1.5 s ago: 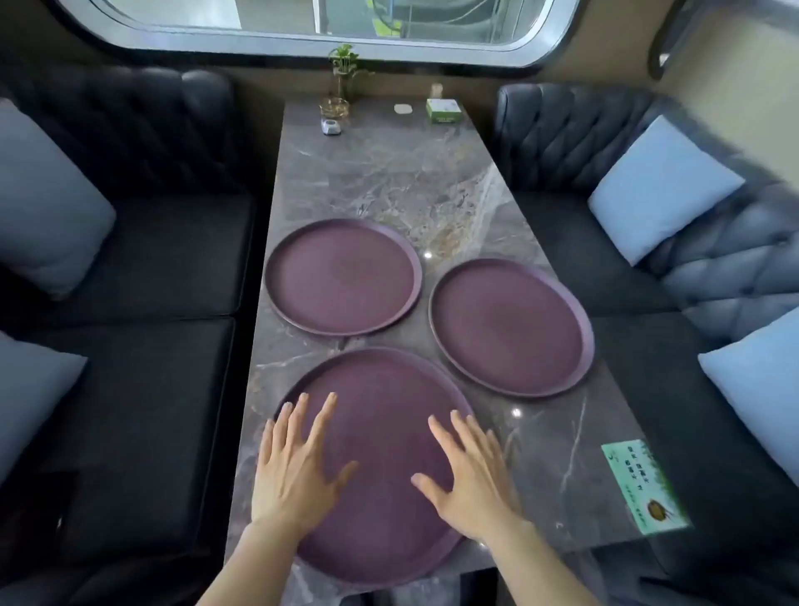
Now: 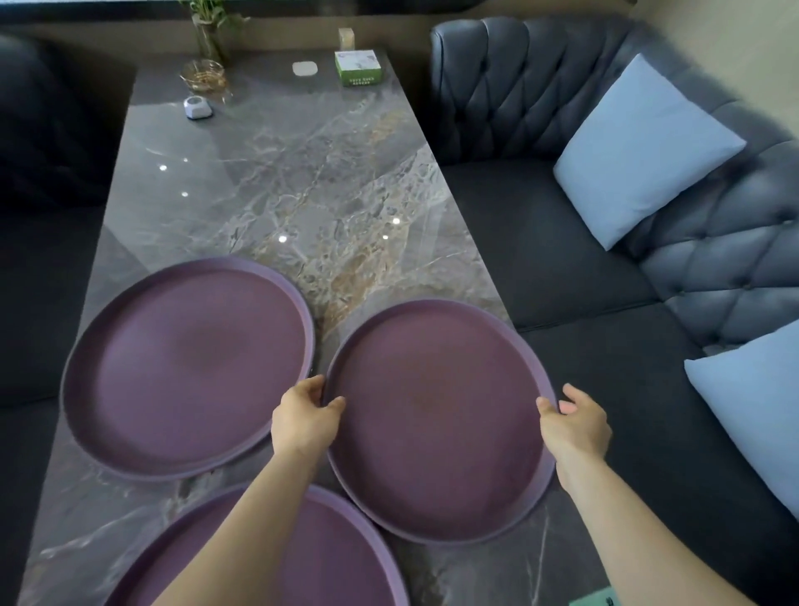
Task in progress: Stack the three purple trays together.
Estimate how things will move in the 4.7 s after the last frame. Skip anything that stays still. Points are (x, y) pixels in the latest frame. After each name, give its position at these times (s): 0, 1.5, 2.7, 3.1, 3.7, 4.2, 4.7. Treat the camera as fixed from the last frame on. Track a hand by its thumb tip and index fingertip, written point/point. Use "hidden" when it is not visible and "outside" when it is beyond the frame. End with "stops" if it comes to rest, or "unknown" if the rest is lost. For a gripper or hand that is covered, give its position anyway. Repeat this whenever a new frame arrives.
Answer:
round purple tray: (438, 420) (306, 599) (328, 579) (328, 579) (328, 579) (328, 579) hidden
round purple tray: (188, 367) (188, 367) (188, 367) (188, 367) (190, 414) outside outside
left hand: (338, 399)/(318, 380) outside (56, 552)/(57, 565) (80, 403)/(40, 406) (30, 488)/(25, 443) outside outside
right hand: (543, 400)/(567, 388) outside (369, 476)/(377, 490) (296, 339)/(317, 320) (313, 342)/(330, 341) (392, 592)/(389, 586) outside

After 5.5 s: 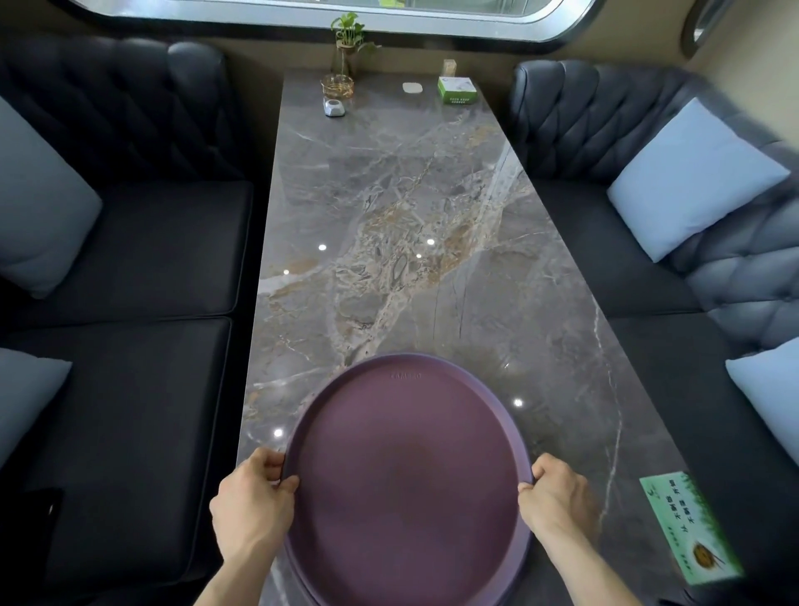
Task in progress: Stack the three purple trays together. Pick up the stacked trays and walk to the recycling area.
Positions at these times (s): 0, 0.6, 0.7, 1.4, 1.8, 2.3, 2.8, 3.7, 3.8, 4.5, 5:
round purple tray: (408, 487) (409, 493) (408, 494) (411, 493) (410, 491) (390, 354) outside hidden hidden hidden hidden
left hand: (297, 480)/(289, 465) (291, 481)/(290, 444) (290, 481)/(290, 445) (286, 484)/(287, 449) (293, 486)/(284, 471) (229, 342)/(222, 311) outside unknown
right hand: (529, 481)/(537, 488) (530, 490)/(536, 494) (533, 492)/(537, 496) (535, 492)/(539, 497) (518, 482)/(535, 479) (521, 309)/(550, 307) outside unknown

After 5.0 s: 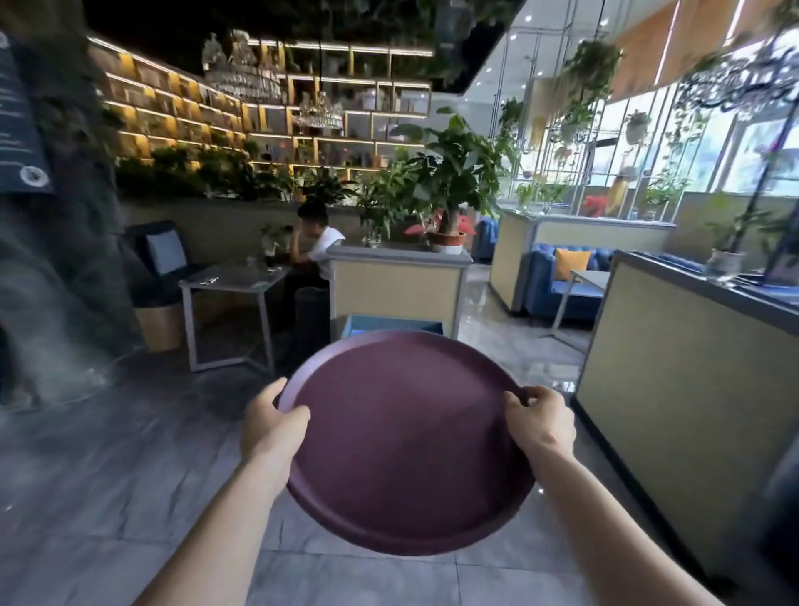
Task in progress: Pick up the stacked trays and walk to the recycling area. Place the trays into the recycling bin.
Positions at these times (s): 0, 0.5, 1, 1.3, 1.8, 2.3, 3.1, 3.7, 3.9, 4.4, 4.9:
round purple tray: (407, 440) (427, 392) (378, 327) (374, 310) (397, 295) (399, 307) (395, 342) stops
left hand: (299, 414)/(282, 377) (348, 370)/(333, 343) (326, 313)/(319, 296) (329, 298)/(323, 286) (361, 287)/(355, 277) (369, 303)/(363, 296) (364, 337)/(361, 336) stops
right hand: (509, 393)/(518, 391) (508, 363)/(516, 362) (437, 311)/(445, 313) (426, 297)/(434, 298) (436, 288)/(440, 288) (436, 301)/(438, 303) (430, 341)/(431, 340) stops

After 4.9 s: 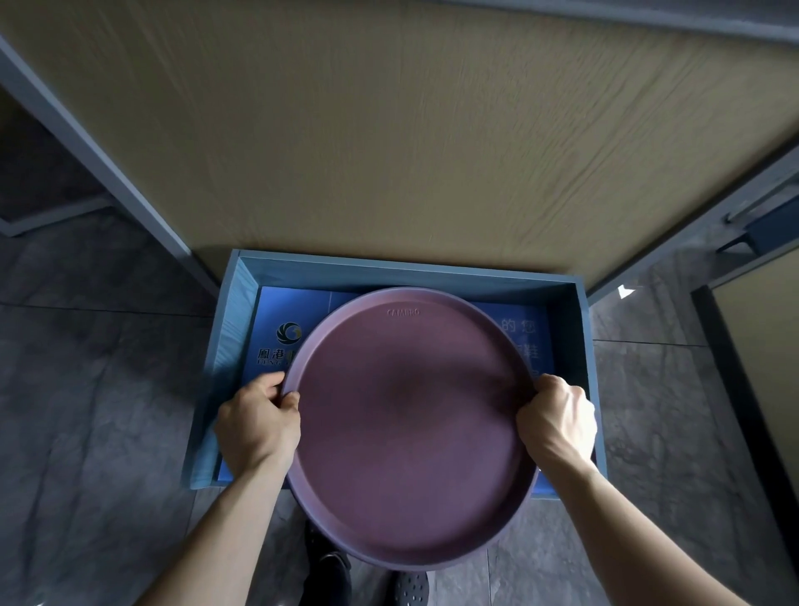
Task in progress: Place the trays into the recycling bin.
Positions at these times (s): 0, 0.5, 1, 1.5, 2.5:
left hand: (294, 391)/(280, 372) (296, 392)/(281, 373) (292, 390)/(283, 371) (292, 389)/(286, 378) (375, 440)/(352, 366)
right hand: (542, 407)/(530, 398) (538, 408)/(532, 399) (537, 406)/(534, 397) (536, 404)/(533, 396) (457, 443)/(483, 386)

